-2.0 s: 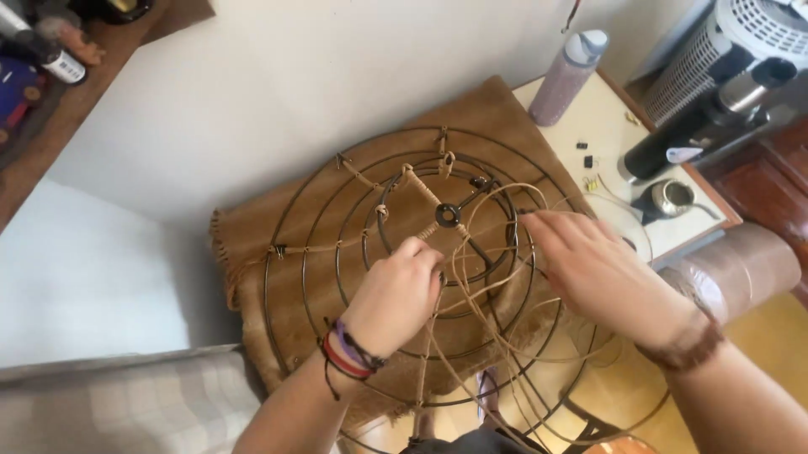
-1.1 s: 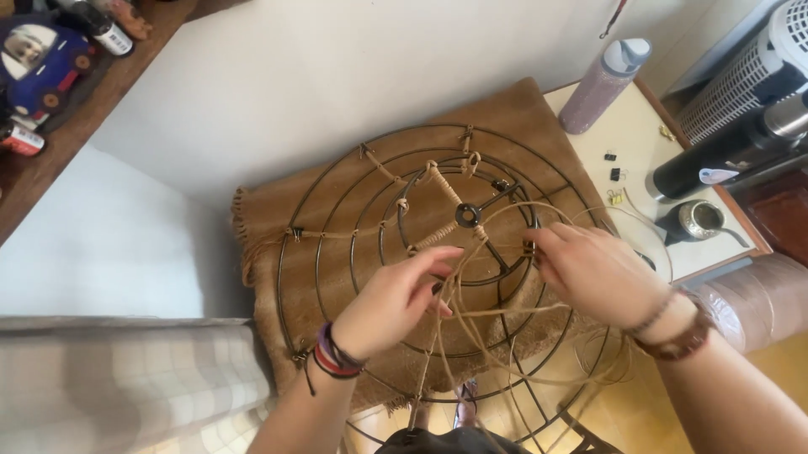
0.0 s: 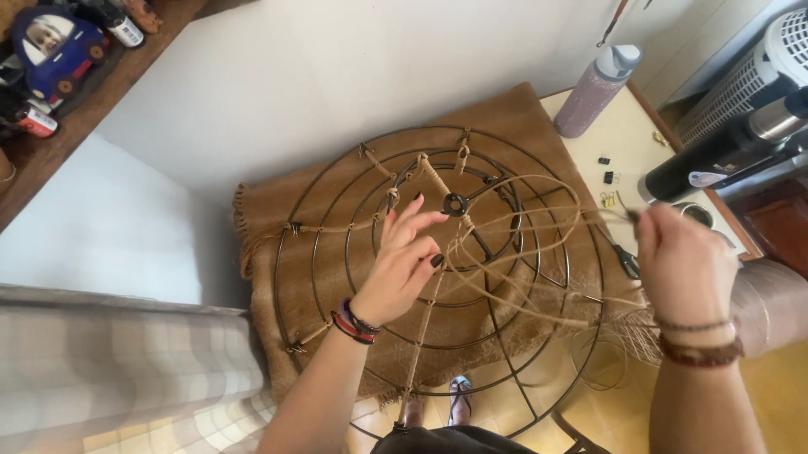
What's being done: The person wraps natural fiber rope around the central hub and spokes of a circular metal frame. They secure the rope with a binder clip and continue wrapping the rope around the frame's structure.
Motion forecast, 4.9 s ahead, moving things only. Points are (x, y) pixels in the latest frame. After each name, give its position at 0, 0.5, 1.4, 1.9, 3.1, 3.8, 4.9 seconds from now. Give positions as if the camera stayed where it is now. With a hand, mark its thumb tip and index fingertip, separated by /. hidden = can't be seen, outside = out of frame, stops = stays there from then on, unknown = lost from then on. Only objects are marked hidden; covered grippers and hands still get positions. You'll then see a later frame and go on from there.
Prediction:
long tan fiber rope: (524, 271) (502, 297) (495, 301) (497, 318) (502, 301) (477, 312) (521, 292)
right hand: (637, 210)/(645, 246) (564, 229)/(560, 222) (588, 234)/(573, 201) (538, 242)/(547, 247) (642, 252)/(630, 253) (530, 241)/(537, 236) (665, 269)/(663, 290)

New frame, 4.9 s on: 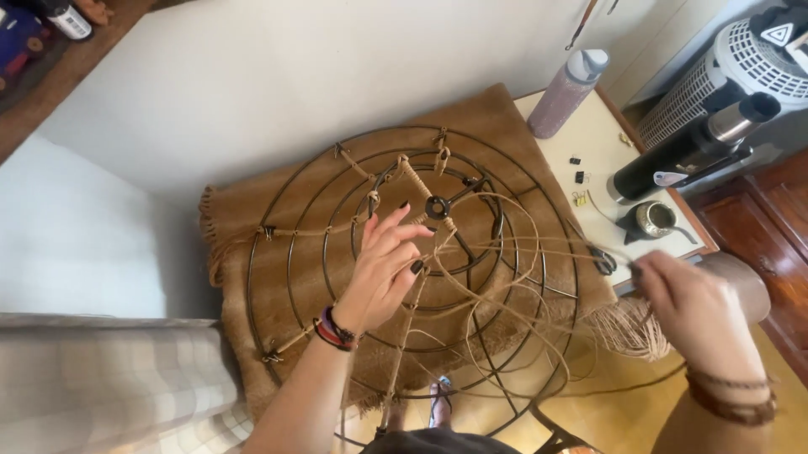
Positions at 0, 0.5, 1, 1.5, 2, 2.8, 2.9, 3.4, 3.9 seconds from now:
long tan fiber rope: (505, 296) (492, 305) (482, 307) (475, 311) (477, 315) (477, 316) (483, 310) (477, 319) (477, 316)
right hand: (641, 269)/(640, 289) (595, 279)/(594, 270) (576, 274)/(582, 237) (513, 253)/(523, 251) (521, 244)/(534, 261) (528, 255)/(548, 252) (538, 252)/(537, 254) (579, 292)/(523, 244) (591, 206)/(610, 213)

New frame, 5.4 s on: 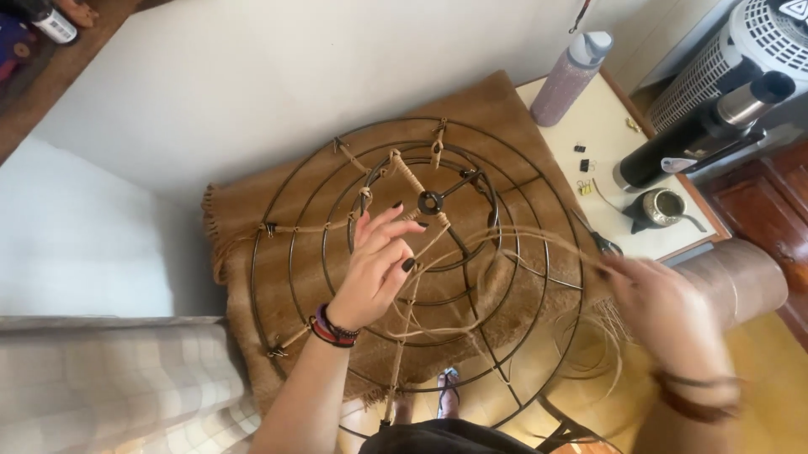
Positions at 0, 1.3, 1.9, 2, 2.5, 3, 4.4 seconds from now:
long tan fiber rope: (480, 296) (479, 286) (475, 290) (474, 267) (482, 295) (482, 290) (480, 298)
right hand: (614, 276)/(604, 263) (595, 250)/(593, 227) (557, 238)/(541, 229) (657, 213)/(654, 223) (672, 166)/(677, 189) (548, 183)/(526, 173) (648, 218)/(637, 225)

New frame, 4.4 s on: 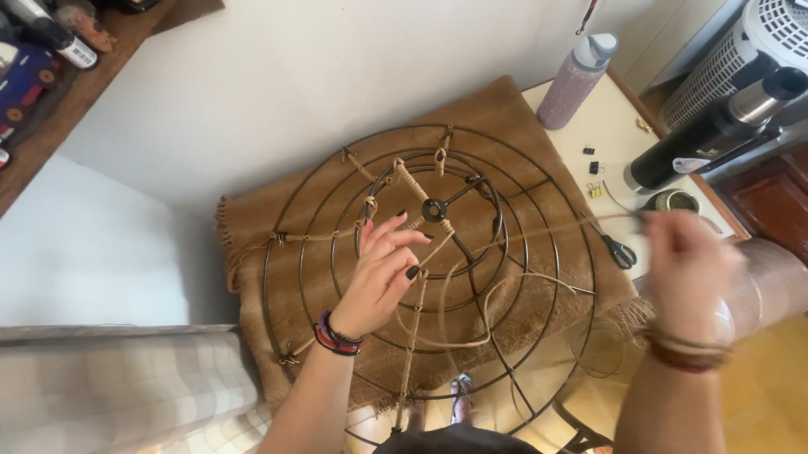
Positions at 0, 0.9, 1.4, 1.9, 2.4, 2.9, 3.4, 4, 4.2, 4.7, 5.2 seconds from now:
long tan fiber rope: (487, 300) (481, 293) (485, 295) (485, 292) (482, 285) (482, 287) (486, 300) (477, 291) (473, 289) (468, 284) (471, 279)
left hand: (406, 267)/(411, 279) (415, 265)/(410, 277) (417, 263)/(412, 275) (417, 261)/(412, 273) (415, 263)/(412, 275) (409, 259)/(417, 271) (439, 216)/(448, 231) (422, 229)/(431, 246) (419, 237)/(427, 255) (386, 252)/(419, 239) (395, 261)/(416, 259)
right hand: (657, 217)/(646, 224) (626, 207)/(627, 204) (541, 217)/(537, 210) (518, 238)/(515, 240) (621, 186)/(613, 211) (562, 212)/(574, 190) (514, 247)/(516, 217) (632, 202)/(615, 210) (555, 259)/(554, 217) (555, 303)/(546, 288) (512, 272)/(496, 262)

